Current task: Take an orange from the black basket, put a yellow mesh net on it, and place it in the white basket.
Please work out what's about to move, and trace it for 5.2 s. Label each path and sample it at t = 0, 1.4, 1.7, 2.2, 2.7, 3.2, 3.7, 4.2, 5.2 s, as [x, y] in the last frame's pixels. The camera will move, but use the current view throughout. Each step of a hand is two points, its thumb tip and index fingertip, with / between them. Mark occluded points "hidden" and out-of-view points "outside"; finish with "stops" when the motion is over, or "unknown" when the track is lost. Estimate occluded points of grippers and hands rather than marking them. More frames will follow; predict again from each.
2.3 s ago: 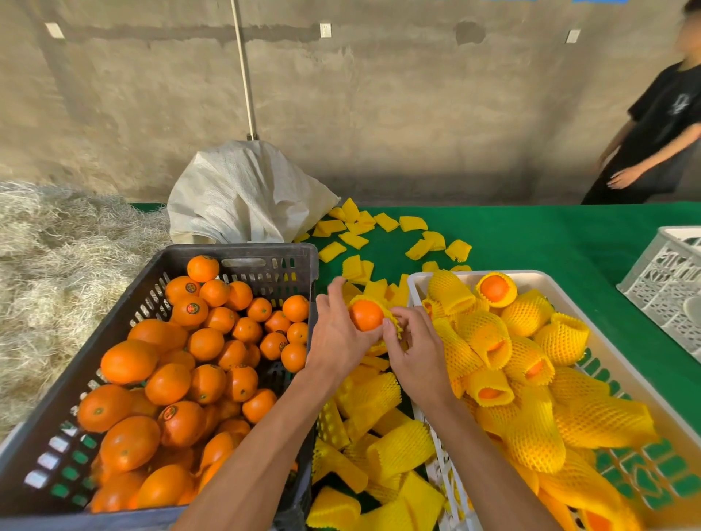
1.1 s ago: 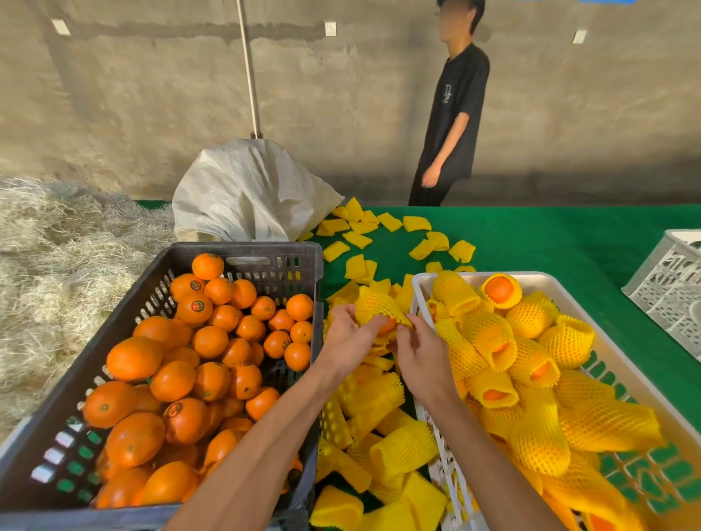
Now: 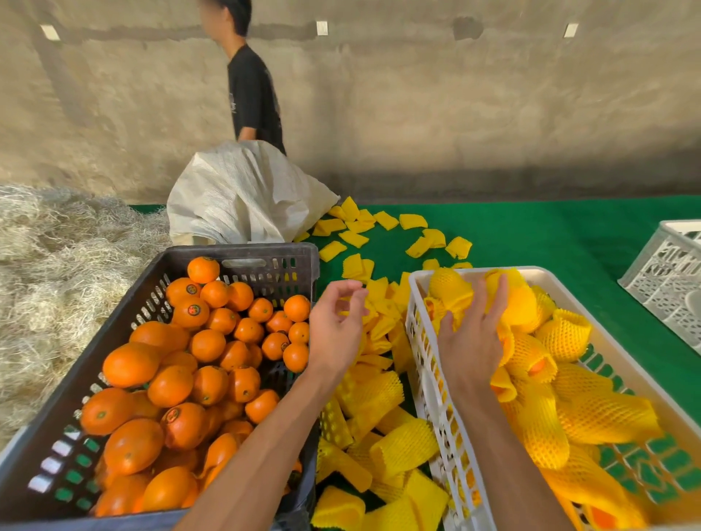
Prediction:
yellow foam mesh net: [515, 300] [537, 312] stops
orange: [262, 405] [287, 394] [276, 305] [371, 305] [360, 304] [397, 318] [389, 320] [389, 316] hidden
yellow foam mesh net: hidden [368, 377] [365, 354] [397, 322] [389, 333] [386, 345] [381, 345] [403, 310] [449, 284]
left hand: [359, 289]/[361, 283] [301, 384]/[285, 362] [290, 297]/[261, 295] [370, 297]/[364, 299] [355, 291]/[351, 304] [385, 299]/[382, 306] [377, 296]/[373, 312] [400, 314]/[375, 300] [355, 287]/[359, 282]
right hand: [449, 313]/[479, 278] [365, 364]/[371, 352] [374, 337]/[379, 328] [415, 312]/[409, 305] [392, 334]/[386, 329] [375, 347]/[391, 318] [373, 342]/[385, 310] [401, 324]/[410, 294] [444, 309]/[471, 280]

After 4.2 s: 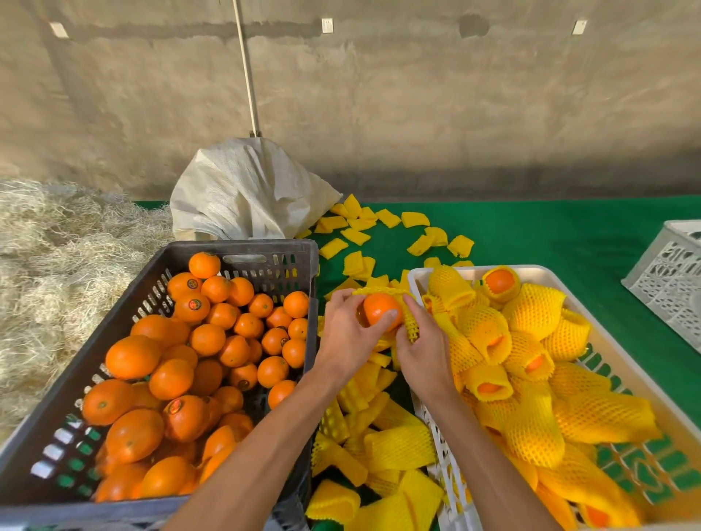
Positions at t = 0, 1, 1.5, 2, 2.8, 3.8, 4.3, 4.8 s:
yellow foam mesh net: [399, 307] [445, 281] [482, 285] stops
orange: hidden hidden hidden [287, 375] [325, 284] [354, 303] [380, 317] [388, 326]
yellow foam mesh net: hidden hidden hidden [347, 385] [367, 303] [378, 324] [377, 342] [374, 354]
left hand: [396, 310]/[371, 296] [351, 283]/[355, 278] unknown
right hand: [397, 321]/[406, 291] [440, 306]/[467, 278] [406, 336]/[399, 329] [363, 380]/[346, 356] [360, 312]/[373, 289] [384, 322]/[379, 316] [381, 326]/[386, 316] [369, 339]/[374, 320]

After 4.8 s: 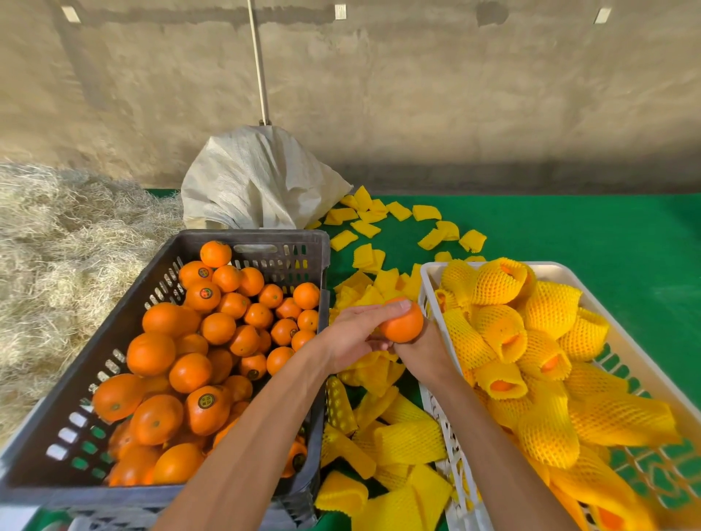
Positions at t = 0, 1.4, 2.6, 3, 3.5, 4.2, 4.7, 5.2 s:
orange: [402, 321] [384, 305] [374, 298] [389, 311] [374, 295] hidden hidden hidden
yellow foam mesh net: [387, 348] [406, 312] [383, 286] [389, 294] [384, 292] [453, 283] [468, 312] [468, 312]
yellow foam mesh net: [411, 441] [411, 441] [411, 441] [411, 441] [411, 441] [411, 441] [411, 441] [415, 461]
left hand: [406, 306]/[406, 313] [401, 291]/[385, 293] [388, 289]/[360, 291] [409, 312]/[381, 286] [383, 291]/[361, 280] [360, 269]/[367, 264] [297, 355]/[294, 343] [289, 368]/[283, 344]
right hand: [381, 333]/[387, 314] [411, 305]/[402, 304] [408, 296]/[404, 286] [403, 319]/[407, 287] [396, 318]/[404, 284] [430, 306]/[437, 277] [381, 426]/[382, 388] [398, 471]/[392, 429]

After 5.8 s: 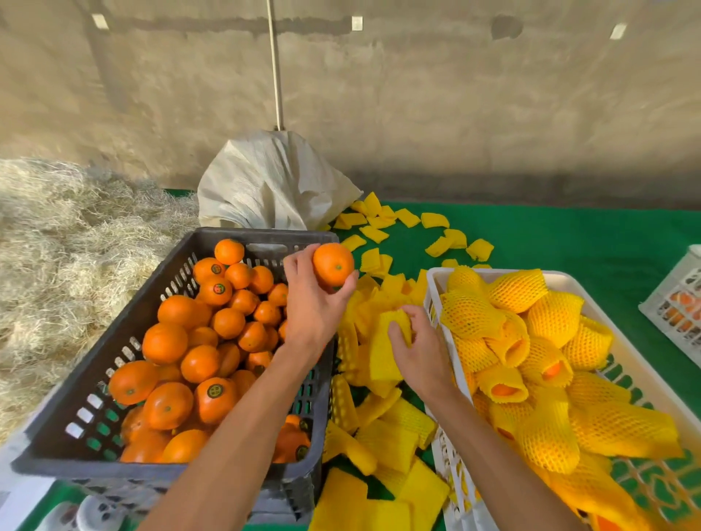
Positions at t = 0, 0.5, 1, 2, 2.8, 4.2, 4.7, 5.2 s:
orange: [332, 264] [388, 289] [393, 299] [367, 301] [388, 296] hidden hidden hidden
yellow foam mesh net: [389, 345] [408, 316] [415, 314] [388, 303] [384, 289] [502, 385] stops
yellow foam mesh net: hidden hidden hidden hidden hidden hidden [364, 428] [359, 385]
left hand: [358, 273]/[322, 246] [395, 281]/[396, 285] [403, 290]/[398, 301] [383, 311]/[384, 304] [395, 290]/[363, 293] [310, 307]/[300, 309] [315, 406]/[299, 398] [316, 306]/[288, 299]
right hand: [392, 320]/[399, 309] [405, 313]/[407, 302] [409, 315]/[415, 299] [402, 319]/[409, 294] [411, 313]/[411, 302] [380, 408]/[377, 369] [367, 445]/[354, 420] [376, 391]/[372, 384]

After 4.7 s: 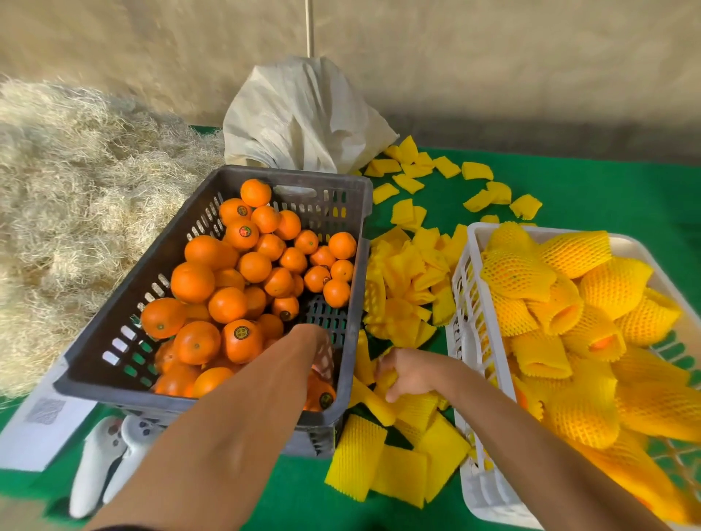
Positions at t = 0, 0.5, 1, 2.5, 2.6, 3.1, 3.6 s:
orange: hidden [306, 243] [411, 239] [444, 282] [439, 272] [425, 267] [409, 263]
yellow foam mesh net: [387, 382] [384, 340] [439, 261] [426, 307] [422, 299] [453, 274] [420, 252]
left hand: [339, 357]/[323, 347] [345, 257]/[315, 247] [429, 245]/[410, 209] [461, 272]/[443, 278] [454, 255]/[433, 264] [447, 267]/[429, 263] [430, 261]/[396, 261]
right hand: [388, 398]/[377, 373] [401, 348]/[397, 340] [431, 266]/[432, 253] [424, 285]/[426, 277] [426, 284]/[423, 279] [454, 268]/[449, 262] [434, 268]/[434, 262]

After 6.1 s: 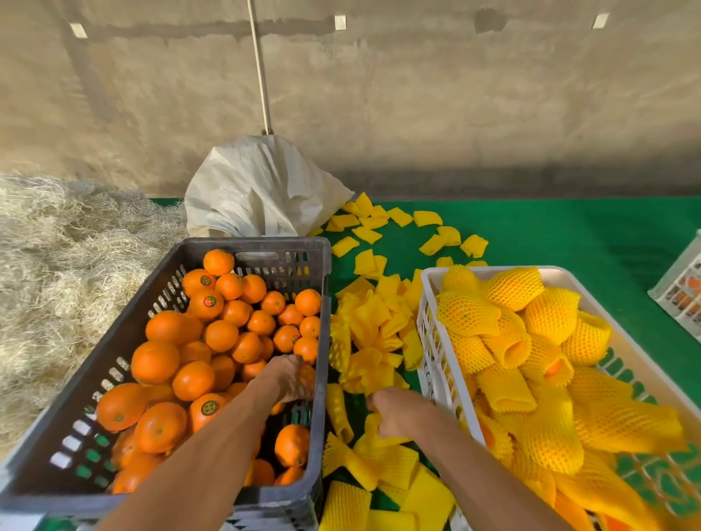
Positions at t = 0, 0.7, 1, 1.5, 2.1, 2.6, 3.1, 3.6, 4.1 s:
orange: [303, 379] [364, 277] [404, 307] [394, 305] [394, 321] [377, 313] [382, 320] [386, 318] [372, 304]
yellow foam mesh net: [383, 428] [379, 324] [391, 333] [387, 333] [412, 332] [389, 302] [398, 313] [389, 301] [382, 294]
left hand: [315, 367]/[307, 361] [382, 282]/[366, 271] [409, 306]/[405, 302] [397, 294]/[389, 300] [410, 326]/[384, 339] [404, 313]/[367, 290] [397, 303]/[379, 300] [404, 319]/[372, 309] [396, 309]/[359, 292]
right hand: [389, 427]/[376, 409] [394, 318]/[392, 333] [389, 320]/[408, 306] [392, 323]/[390, 317] [419, 306]/[413, 310] [401, 312]/[402, 307] [412, 310]/[403, 303] [401, 323]/[396, 310] [397, 323]/[399, 330]

